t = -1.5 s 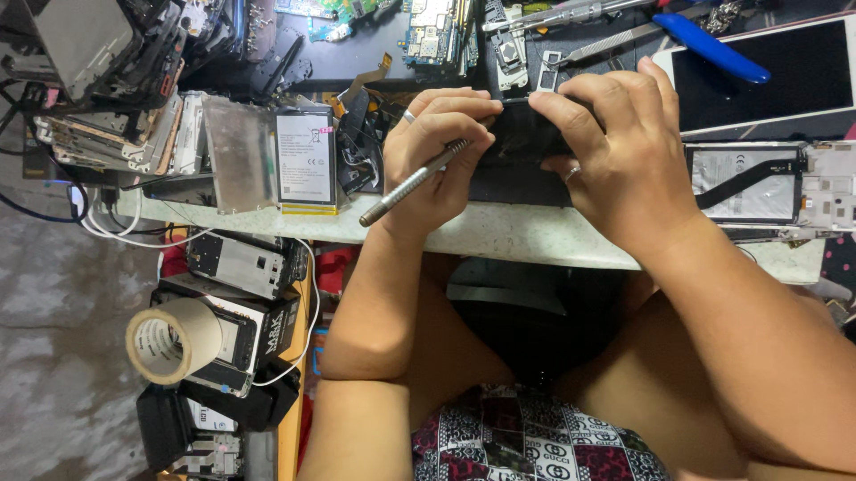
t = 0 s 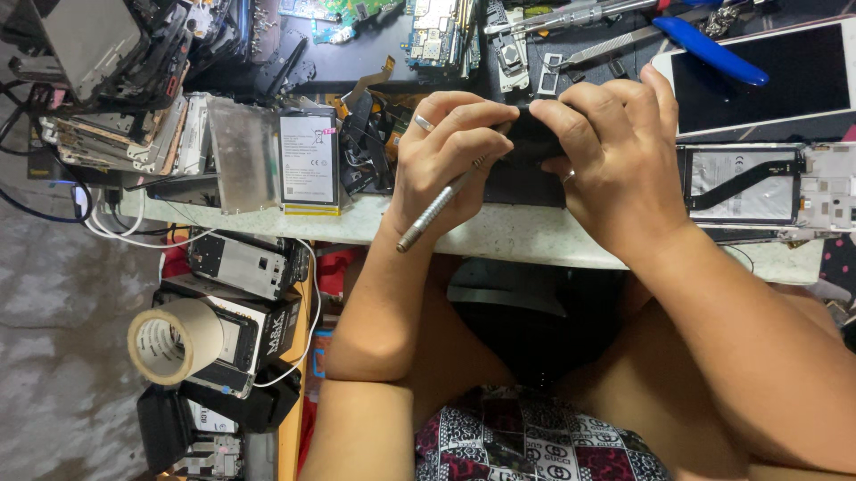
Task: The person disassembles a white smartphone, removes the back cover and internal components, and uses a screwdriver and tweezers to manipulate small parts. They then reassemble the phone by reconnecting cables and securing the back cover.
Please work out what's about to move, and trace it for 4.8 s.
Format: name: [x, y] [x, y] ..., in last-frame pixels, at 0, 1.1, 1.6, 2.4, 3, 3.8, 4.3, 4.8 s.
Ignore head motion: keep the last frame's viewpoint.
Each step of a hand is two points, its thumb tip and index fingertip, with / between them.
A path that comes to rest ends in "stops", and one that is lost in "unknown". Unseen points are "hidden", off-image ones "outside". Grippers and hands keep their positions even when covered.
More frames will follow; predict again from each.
silver metal precision knife: [436, 206] [416, 114] [436, 185] [445, 206] [444, 211] [435, 232] [432, 238] [397, 172]
left hand: [513, 141]/[499, 139] [501, 118]/[487, 114] [505, 141]/[496, 141] [506, 146]/[498, 149] [505, 147]/[493, 147] [474, 157]/[474, 161] [471, 164]/[474, 163] [467, 146]/[457, 145]

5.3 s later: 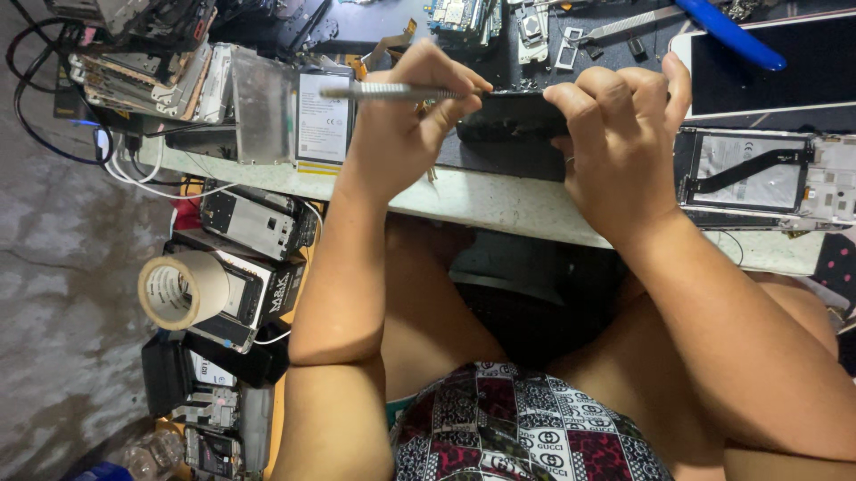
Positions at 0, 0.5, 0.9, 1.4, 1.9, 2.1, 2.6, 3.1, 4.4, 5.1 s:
silver metal precision knife: [399, 91] [424, 214] [426, 218] [455, 232] [435, 216] [426, 191] [449, 229] [461, 233] [417, 194] [421, 195]
black smartphone: [540, 119] [543, 128] [535, 133] [535, 131] [533, 135] [531, 138] [531, 135] [534, 136] [532, 141] [533, 144]
left hand: [475, 97]/[462, 90] [484, 144]/[478, 144] [491, 152]/[489, 154] [501, 157]/[499, 164] [495, 151]/[496, 148] [493, 145]/[489, 142] [501, 167]/[492, 166] [506, 167]/[485, 182] [494, 154]/[483, 148] [498, 151]/[485, 149]
right hand: [567, 134]/[556, 98] [535, 143]/[550, 105] [551, 124]/[545, 114] [550, 119]/[547, 118] [553, 122]/[546, 120] [553, 125]/[546, 122] [555, 121]/[545, 119] [552, 117]/[544, 116] [555, 123]/[545, 122] [557, 128]/[547, 128]

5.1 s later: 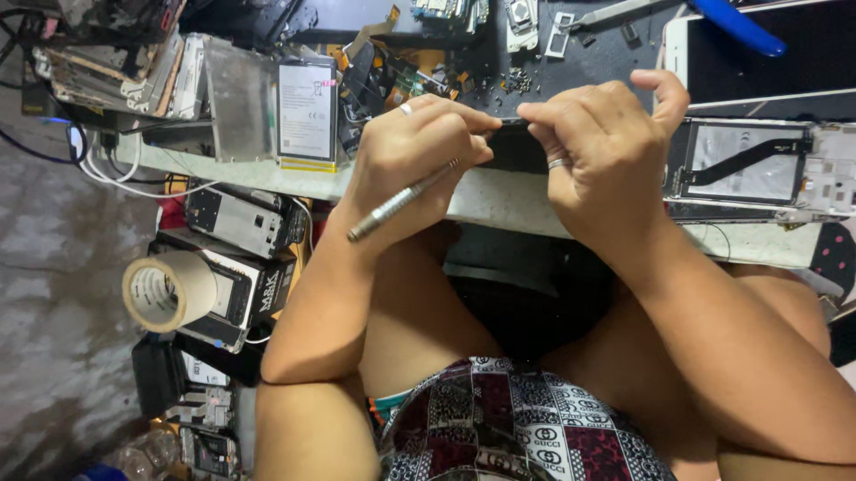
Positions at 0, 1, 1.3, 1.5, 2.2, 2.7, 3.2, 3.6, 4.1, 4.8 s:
silver metal precision knife: [405, 196] [416, 193] [418, 193] [419, 187] [408, 115] [395, 148] [400, 144] [394, 137] [387, 149] [398, 145]
black smartphone: [522, 140] [546, 130] [561, 128] [559, 123] [544, 105] [551, 97] [547, 92] [551, 93] [547, 87] [544, 90]
left hand: [485, 148]/[471, 147] [497, 134]/[474, 135] [500, 142]/[480, 137] [502, 138]/[479, 132] [493, 106]/[478, 92] [474, 107]/[448, 98] [445, 92]/[416, 88] [464, 98]/[437, 81] [456, 100]/[408, 101] [465, 95]/[434, 96]
right hand: [546, 123]/[536, 123] [535, 153]/[537, 105] [550, 139]/[539, 113] [553, 128]/[546, 114] [551, 118]/[549, 97] [547, 117]/[561, 81] [537, 135]/[563, 72] [539, 137]/[558, 64] [540, 135]/[558, 50] [538, 138]/[557, 55]

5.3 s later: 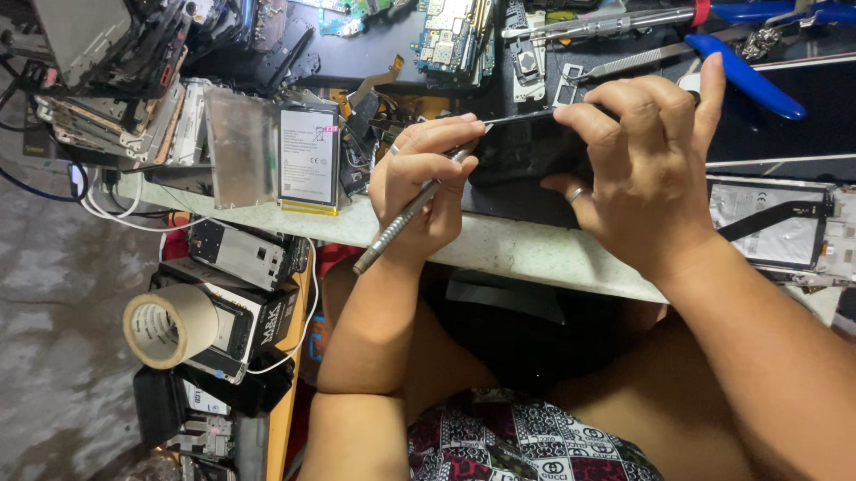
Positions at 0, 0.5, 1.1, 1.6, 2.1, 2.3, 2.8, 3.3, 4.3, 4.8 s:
silver metal precision knife: [415, 206] [401, 140] [425, 171] [424, 160] [448, 57] [441, 60] [451, 217] [469, 231] [445, 107] [453, 116]
left hand: [477, 154]/[449, 159] [476, 129]/[449, 124] [488, 130]/[471, 129] [485, 140]/[470, 140] [494, 104]/[466, 64] [483, 100]/[464, 68] [508, 148]/[486, 155] [509, 155]/[493, 169] [501, 114]/[485, 104] [494, 121]/[487, 112]
right hand: [544, 184]/[567, 119] [545, 180]/[567, 121] [551, 175]/[562, 115] [555, 166]/[562, 122] [555, 165]/[562, 122] [556, 166]/[562, 120] [554, 175]/[561, 118] stops

